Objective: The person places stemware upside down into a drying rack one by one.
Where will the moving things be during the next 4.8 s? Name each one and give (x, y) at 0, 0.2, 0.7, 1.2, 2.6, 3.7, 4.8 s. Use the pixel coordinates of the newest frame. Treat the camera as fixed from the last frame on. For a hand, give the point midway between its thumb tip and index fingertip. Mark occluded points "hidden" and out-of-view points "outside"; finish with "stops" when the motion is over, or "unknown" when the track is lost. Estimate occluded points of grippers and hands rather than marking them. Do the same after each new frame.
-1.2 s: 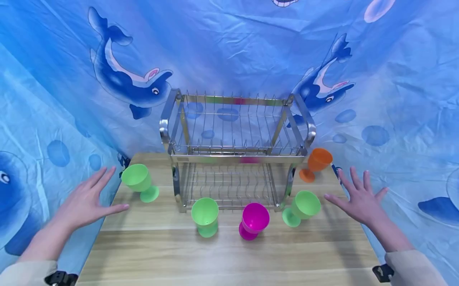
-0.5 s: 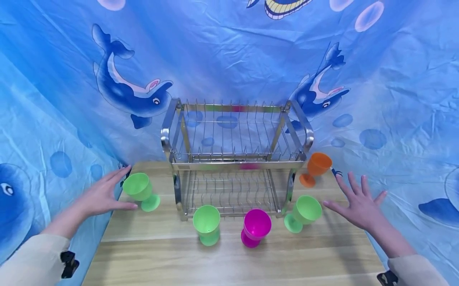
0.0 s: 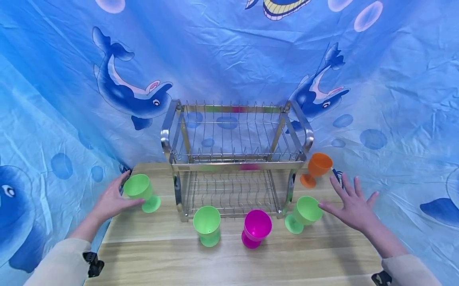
green plastic goblet: (141, 191) (141, 191) (141, 191) (131, 191) (177, 200) (198, 200) (216, 201)
left hand: (129, 185) (129, 186) (131, 185) (121, 184) (162, 192) (184, 195) (198, 208)
right hand: (324, 191) (324, 192) (319, 193) (315, 194) (223, 211) (215, 214) (233, 201)

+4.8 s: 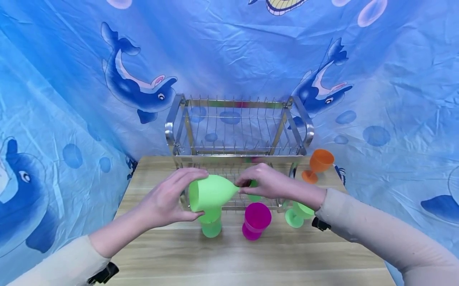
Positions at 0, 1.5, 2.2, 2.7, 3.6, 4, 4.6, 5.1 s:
green plastic goblet: (217, 192) (226, 186) (228, 182) (228, 176) (267, 113) (268, 108) stops
left hand: (199, 198) (207, 194) (210, 188) (210, 182) (186, 182) (184, 187) (183, 193) (185, 196)
right hand: (234, 193) (237, 177) (229, 173) (227, 165) (263, 104) stops

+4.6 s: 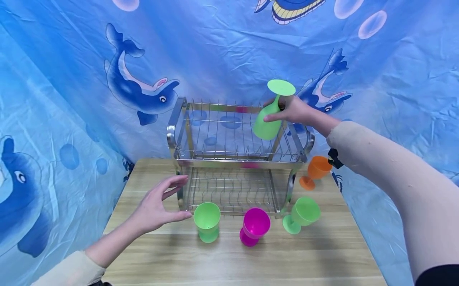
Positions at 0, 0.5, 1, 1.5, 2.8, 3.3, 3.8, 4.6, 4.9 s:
green plastic goblet: (207, 221) (207, 221) (207, 221) (207, 221) (209, 218) (206, 214) (196, 204) (199, 200) (199, 198)
left hand: (184, 196) (185, 199) (190, 204) (199, 211) (207, 217) (202, 211) (189, 200) (187, 194) (188, 193)
right hand: (261, 112) (264, 110) (279, 103) (312, 116) (295, 195) (266, 206) (236, 211) (211, 214) (210, 214)

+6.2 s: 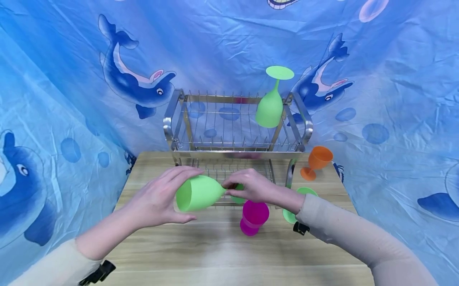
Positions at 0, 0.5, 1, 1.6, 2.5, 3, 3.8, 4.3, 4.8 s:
green plastic goblet: (204, 193) (204, 192) (191, 187) (210, 183) (218, 185) (218, 178) (230, 161) (235, 110) (237, 109)
left hand: (194, 197) (189, 196) (172, 191) (190, 188) (201, 186) (201, 179) (179, 170) (151, 133) (161, 130)
right hand: (219, 194) (220, 192) (252, 183) (230, 188) (214, 177) (213, 169) (228, 149) (227, 99) (226, 100)

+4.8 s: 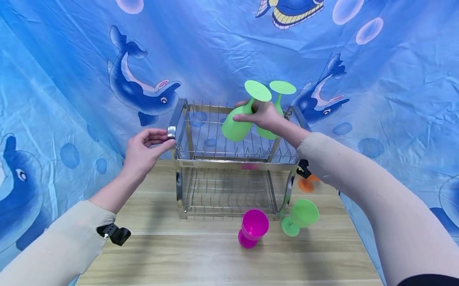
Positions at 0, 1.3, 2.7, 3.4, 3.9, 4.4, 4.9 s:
magenta plastic goblet: (254, 228) (254, 228) (254, 228) (254, 228) (254, 228) (253, 223) (250, 215)
left hand: (166, 137) (166, 136) (161, 134) (144, 158) (148, 172) (152, 178) (164, 189)
right hand: (231, 110) (234, 111) (266, 197) (255, 214) (251, 221) (247, 222) (247, 212)

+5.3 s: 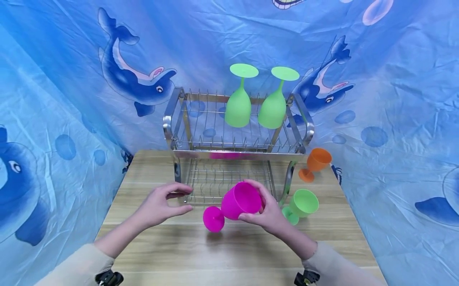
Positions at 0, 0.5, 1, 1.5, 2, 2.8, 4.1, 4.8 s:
magenta plastic goblet: (238, 203) (232, 191) (229, 187) (222, 186) (215, 194) (214, 196) (221, 186) (215, 182)
left hand: (188, 201) (203, 201) (204, 198) (196, 197) (189, 202) (189, 204) (153, 165) (164, 185)
right hand: (238, 199) (233, 186) (232, 181) (232, 182) (232, 193) (223, 197) (232, 184) (226, 182)

